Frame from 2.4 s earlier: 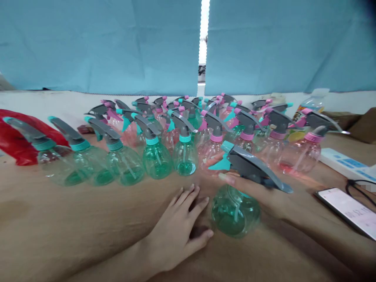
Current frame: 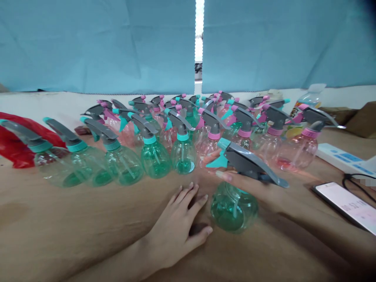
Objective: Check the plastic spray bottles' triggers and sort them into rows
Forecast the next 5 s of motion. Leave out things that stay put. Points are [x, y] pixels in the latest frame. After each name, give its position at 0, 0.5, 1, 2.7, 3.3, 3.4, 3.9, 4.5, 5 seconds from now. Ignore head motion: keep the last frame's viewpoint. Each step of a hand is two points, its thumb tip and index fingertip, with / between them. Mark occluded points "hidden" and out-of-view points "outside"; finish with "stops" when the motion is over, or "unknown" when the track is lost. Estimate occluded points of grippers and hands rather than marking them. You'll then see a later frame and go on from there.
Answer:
green spray bottle: hidden [235, 195] hidden hidden [233, 187] stops
left hand: [210, 230]/[207, 199] [210, 231]/[208, 199] [211, 232]/[207, 199] [202, 221]/[203, 195] stops

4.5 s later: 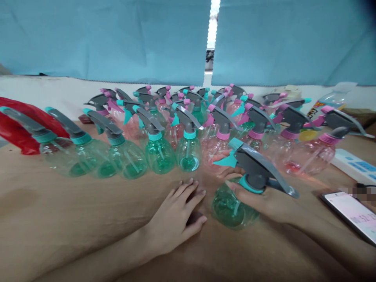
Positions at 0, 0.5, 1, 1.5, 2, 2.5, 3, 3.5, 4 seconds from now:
green spray bottle: [240, 193] [240, 193] [241, 194] [240, 192] [241, 191] [241, 192] [241, 193] [239, 191] [192, 208]
left hand: [203, 219]/[206, 193] [203, 218]/[205, 193] [203, 219]/[205, 194] [203, 219]/[205, 194] [203, 218]/[206, 194] [203, 218]/[205, 193] [202, 219]/[205, 194] [201, 214]/[205, 191] [185, 238]/[182, 198]
right hand: [228, 182]/[222, 186] [228, 182]/[228, 192] [231, 181]/[222, 182] [227, 178]/[216, 166] [228, 180]/[215, 161] [227, 179]/[217, 162] [229, 179]/[229, 187] [227, 177]/[215, 156] [174, 194]/[169, 172]

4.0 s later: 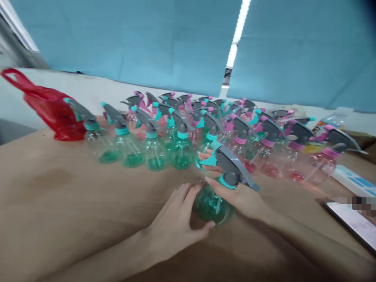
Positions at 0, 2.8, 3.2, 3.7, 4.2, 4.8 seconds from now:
green spray bottle: [217, 193] [65, 141] stops
green spray bottle: [100, 140] [78, 206] [174, 217] [226, 202] [235, 189] [235, 188]
right hand: [205, 178]/[199, 162] [66, 216]/[90, 190] [150, 210]/[152, 184] [216, 183]/[209, 170] [226, 169]/[216, 155] [227, 170]/[220, 166]

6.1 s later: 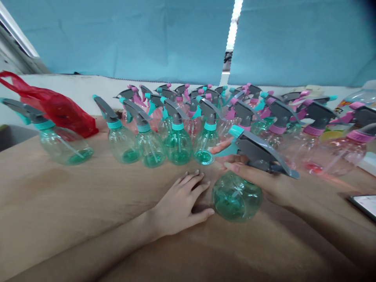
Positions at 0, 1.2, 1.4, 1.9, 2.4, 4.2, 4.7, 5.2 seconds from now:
right hand: [225, 163]/[215, 154] [224, 163]/[214, 150] [224, 164]/[214, 147] [227, 160]/[220, 158] [228, 158]/[225, 163] [228, 161]/[218, 145] unknown

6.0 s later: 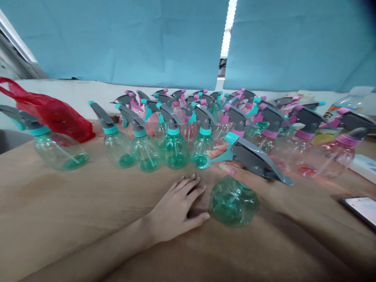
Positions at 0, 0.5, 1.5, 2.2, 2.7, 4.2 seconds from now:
right hand: [222, 166]/[214, 151] [221, 168]/[212, 142] [217, 167]/[208, 149] [218, 167]/[216, 165] [218, 169]/[212, 161] [218, 172]/[208, 151]

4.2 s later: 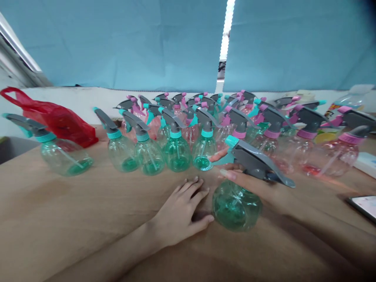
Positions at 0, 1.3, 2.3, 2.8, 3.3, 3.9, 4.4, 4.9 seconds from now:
green spray bottle: [239, 194] [242, 194] [122, 227] [68, 193] [84, 164] [89, 157] [77, 159] [77, 159]
green spray bottle: [121, 149] [121, 149] [121, 149] [121, 149] [120, 153] [124, 152] [114, 163] [139, 211]
left hand: [212, 220]/[210, 191] [210, 218]/[210, 189] [148, 244]/[131, 204] [79, 201]/[64, 183] [94, 172]/[78, 159] [96, 163]/[81, 149] [85, 178]/[61, 158] [134, 254]/[124, 200]
right hand: [222, 173]/[212, 153] [223, 170]/[218, 155] [81, 206]/[97, 181] [47, 190]/[70, 166] [90, 129]/[114, 125] [104, 128]/[118, 125] [88, 135]/[102, 130] [95, 194]/[105, 180]

